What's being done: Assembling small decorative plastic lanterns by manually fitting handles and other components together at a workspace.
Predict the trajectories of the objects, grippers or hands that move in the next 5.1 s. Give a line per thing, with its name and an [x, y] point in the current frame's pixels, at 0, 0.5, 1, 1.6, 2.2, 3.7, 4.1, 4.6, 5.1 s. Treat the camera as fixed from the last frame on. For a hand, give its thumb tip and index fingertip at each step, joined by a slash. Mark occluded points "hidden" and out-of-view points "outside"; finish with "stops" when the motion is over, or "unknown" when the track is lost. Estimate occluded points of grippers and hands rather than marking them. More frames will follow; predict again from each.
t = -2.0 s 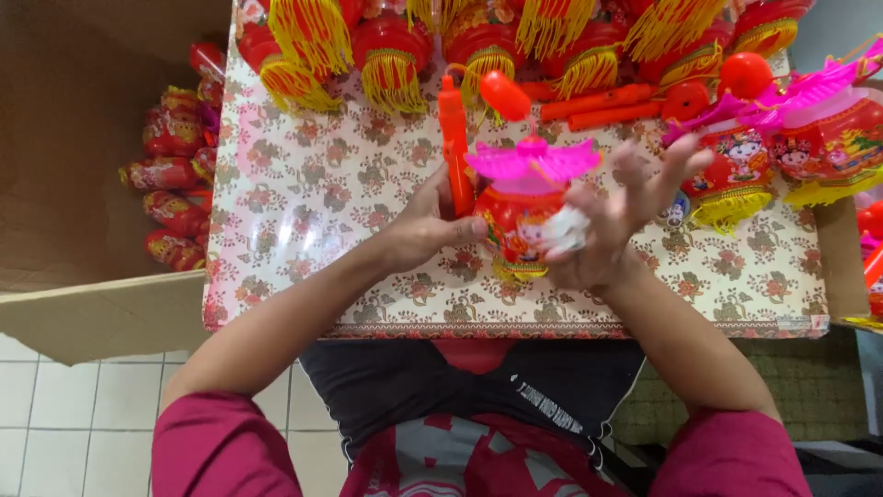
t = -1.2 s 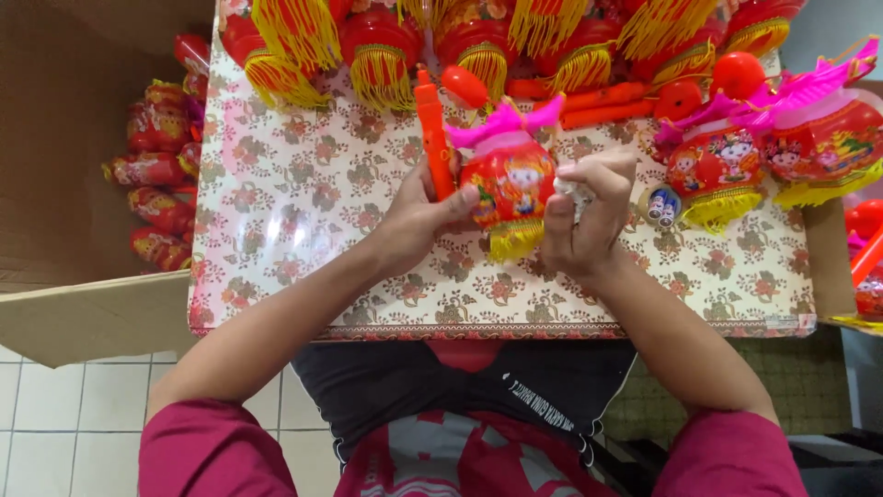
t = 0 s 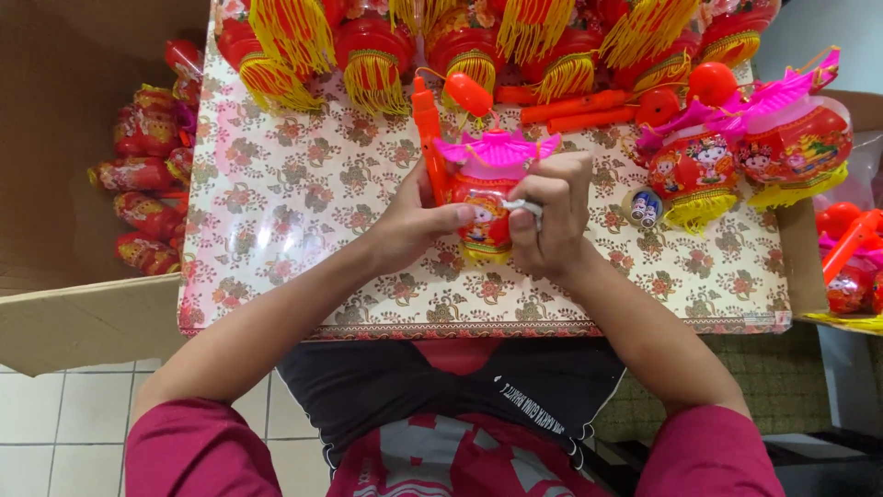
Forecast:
red lantern with pink roof and handle: [488, 193] [486, 206] [487, 188] [473, 163] [484, 171] [507, 158] [507, 176] [488, 137] [493, 160]
crumpled white tissue: [524, 208] [510, 222] [509, 206] [489, 179] [533, 189] hidden hidden [594, 125] [559, 138]
left hand: [477, 216]/[475, 159] [461, 198]/[474, 159] [463, 198]/[470, 156] [449, 195]/[448, 135] [484, 232]/[458, 153] [496, 233]/[486, 172] [496, 222]/[485, 179] [483, 198]/[455, 136] [489, 209]/[473, 130]
right hand: [520, 221]/[516, 195] [506, 247]/[499, 206] [516, 224]/[536, 216] [484, 255]/[492, 182] [531, 209]/[542, 193] [544, 185]/[521, 188] [553, 173]/[518, 201] [627, 93]/[587, 89] [535, 140]/[534, 118]

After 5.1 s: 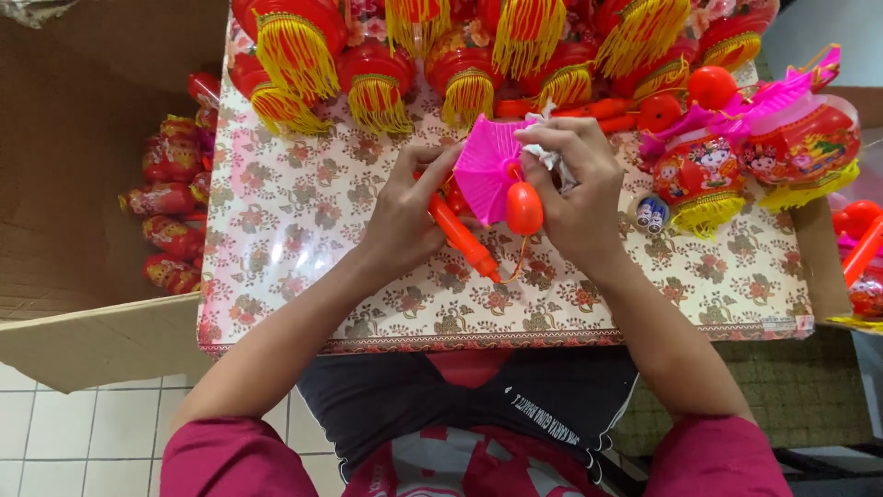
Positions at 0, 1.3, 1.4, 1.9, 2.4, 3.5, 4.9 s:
red lantern with pink roof and handle: [486, 173] [468, 171] [469, 168] [473, 189] [466, 158] [466, 166] [467, 179]
crumpled white tissue: [548, 149] [525, 191] [530, 183] [505, 205] [553, 160] [519, 171] [550, 161]
left hand: [485, 221]/[465, 145] [431, 183]/[469, 157] [424, 182]/[470, 157] [443, 208]/[485, 177] [420, 177]/[458, 144] [474, 217]/[452, 157] [450, 180]/[465, 152]
right hand: [525, 152]/[522, 131] [506, 182]/[519, 158] [513, 177]/[530, 150] [491, 208]/[503, 183] [548, 152]/[562, 143] [521, 164]/[516, 145] [541, 139]/[579, 94]

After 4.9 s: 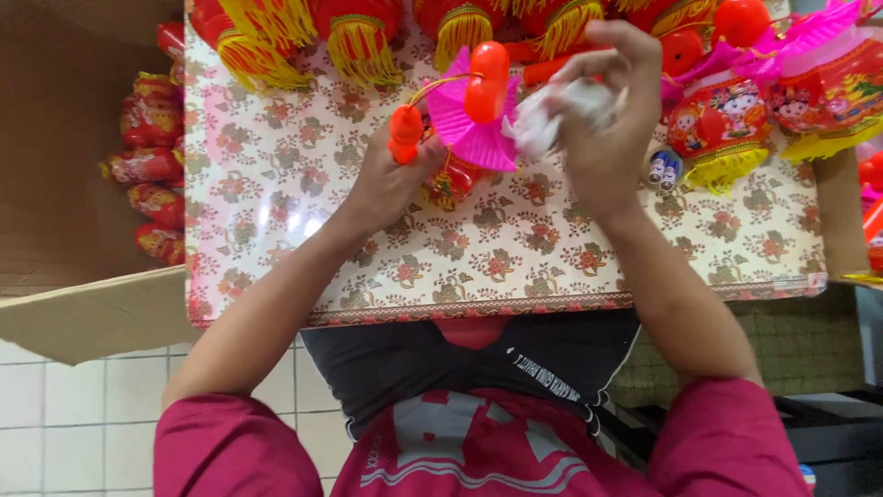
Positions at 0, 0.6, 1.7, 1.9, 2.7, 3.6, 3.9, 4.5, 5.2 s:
red lantern with pink roof and handle: [462, 138] [462, 147] [451, 146] [453, 144] [439, 123] [406, 110] [426, 115] [430, 101] outside
crumpled white tissue: [556, 115] [536, 118] [496, 163] [503, 173] [500, 175] [484, 128] [476, 149] stops
left hand: [444, 140]/[459, 107] [444, 154]/[456, 153] [446, 159]/[436, 111] [452, 155]/[438, 103] [462, 161]/[423, 101] [360, 91]/[387, 81] [376, 106]/[405, 93] [315, 141]/[295, 111] outside
right hand: [546, 90]/[592, 32] [538, 115]/[541, 98] [495, 151]/[502, 147] [486, 165]/[494, 158] [484, 162]/[485, 158] [490, 128]/[496, 121] [476, 158]/[482, 78] [444, 166]/[479, 65] outside

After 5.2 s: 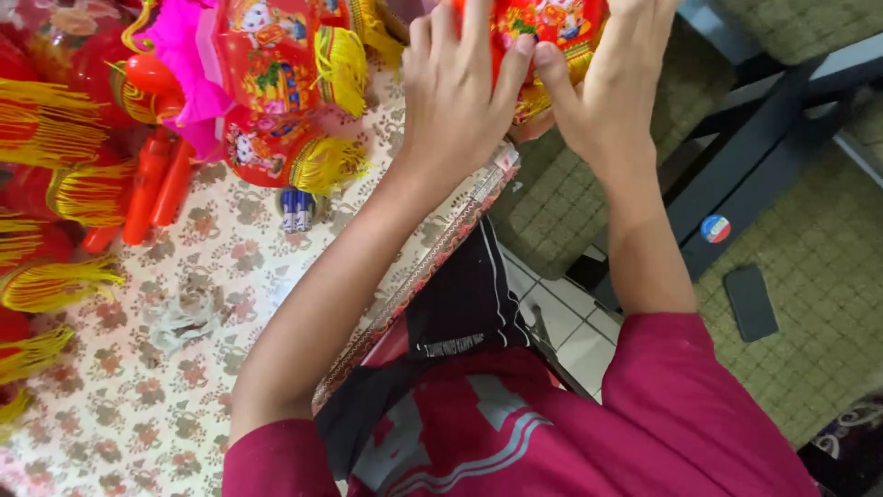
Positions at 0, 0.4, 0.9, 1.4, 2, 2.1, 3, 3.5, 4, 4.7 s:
red lantern with pink roof and handle: [541, 34] [595, 17] [782, 181] stops
red lantern with pink roof: [269, 58] [269, 58] [649, 3] [713, 14] [538, 122] [527, 132] [539, 139] stops
orange-red tubular handle: [172, 184] [172, 184] [340, 115] [468, 63] [382, 154] [381, 163] [421, 175] [416, 194] [414, 185] [386, 175]
small orange-red handle cap: hidden hidden hidden hidden [406, 140] [407, 151] [450, 169] [453, 184] [453, 177] [474, 144]
left hand: [521, 38]/outside [568, 60]/outside [513, 101]/[495, 47] [522, 98]/outside [386, 159]/[376, 159] [387, 169]/[373, 166] [419, 173]/[422, 163] [426, 190]/[418, 173] [428, 193]/[424, 167] [368, 142]/[401, 178]
right hand: [543, 51]/outside [588, 41]/outside [596, 26]/outside [747, 34]/outside [516, 152]/[565, 81] [508, 171]/[552, 106] [439, 182]/[446, 155] [428, 198]/[434, 164] [424, 189]/[430, 155] [458, 143]/[467, 135]

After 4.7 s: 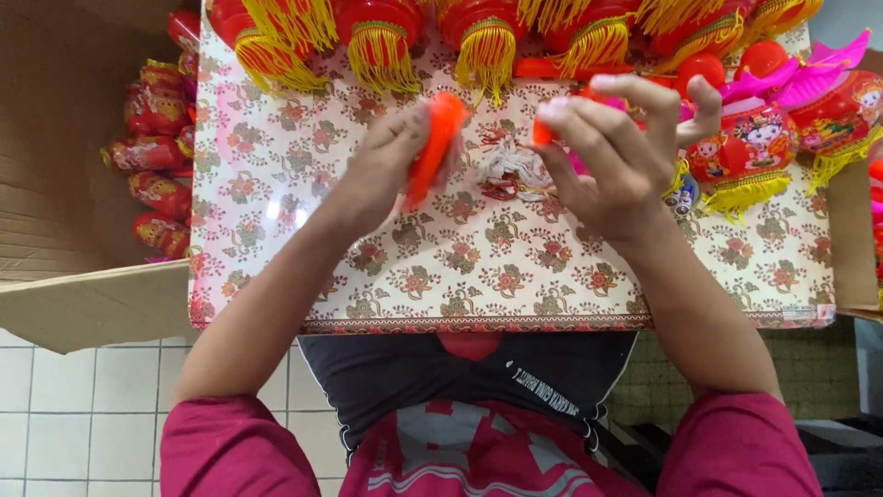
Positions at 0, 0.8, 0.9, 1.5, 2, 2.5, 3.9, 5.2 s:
orange-red tubular handle: [432, 149] [456, 145] [480, 155] [490, 169] [465, 181] [479, 195] [476, 174] [429, 149]
small orange-red handle cap: [545, 131] [475, 79] [475, 79] [475, 79] [475, 79] [475, 79] [475, 79] [492, 106]
blue and white battery: [679, 196] [695, 179] [697, 177] [706, 168] [507, 159] [509, 190] hidden hidden
blue and white battery: [688, 199] [688, 199] [688, 199] [688, 199] [688, 199] [688, 199] [719, 185] hidden
left hand: [422, 108]/[452, 158] [463, 134]/[472, 134] [490, 166]/[492, 157] [486, 180]/[505, 165] [472, 192]/[496, 158] [505, 212]/[514, 178] [491, 185]/[495, 135] [452, 149]/[431, 161]
right hand: [532, 128]/[544, 121] [599, 149]/[602, 136] [646, 173]/[652, 166] [701, 148]/[725, 134] [519, 155]/[545, 160] [512, 202]/[527, 204] [717, 167]/[747, 157] [501, 136]/[516, 112]

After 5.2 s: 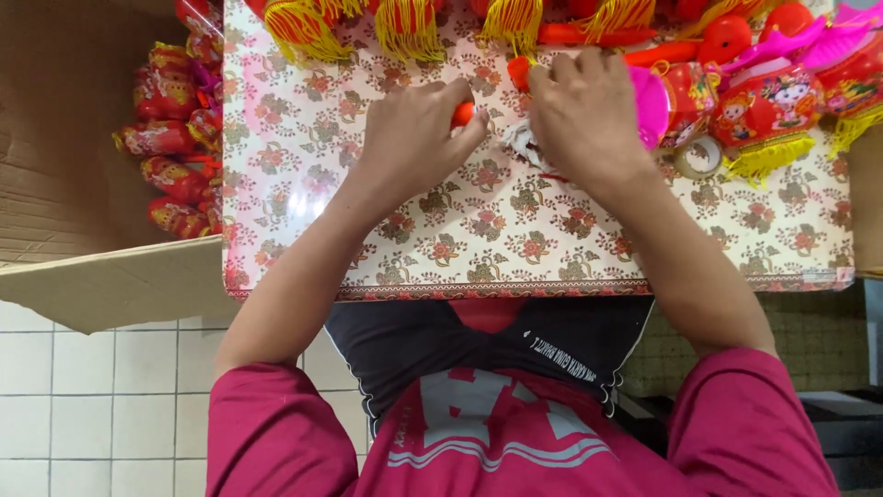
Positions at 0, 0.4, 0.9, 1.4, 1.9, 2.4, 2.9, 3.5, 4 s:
orange-red tubular handle: [459, 115] [474, 119] [477, 117] [475, 129] [498, 125] [480, 135] [495, 120] [498, 113] [504, 113]
small orange-red handle cap: [520, 72] [508, 91] [516, 117] [522, 124] [517, 124] [518, 133] [530, 118] [546, 107] [558, 110]
left hand: [483, 113]/[461, 128] [492, 120]/[487, 95] [506, 122]/[502, 114] [496, 136]/[493, 134] [502, 133]/[500, 118] [507, 149]/[503, 124] [513, 146]/[514, 95] [512, 143]/[494, 90] [510, 126]/[499, 95]
right hand: [529, 102]/[543, 79] [505, 102]/[499, 90] [503, 126]/[501, 112] [515, 136]/[510, 139] [514, 141]/[519, 126] [516, 150]/[519, 136] [519, 134]/[530, 119] [528, 134]/[549, 109] [534, 137]/[551, 100]

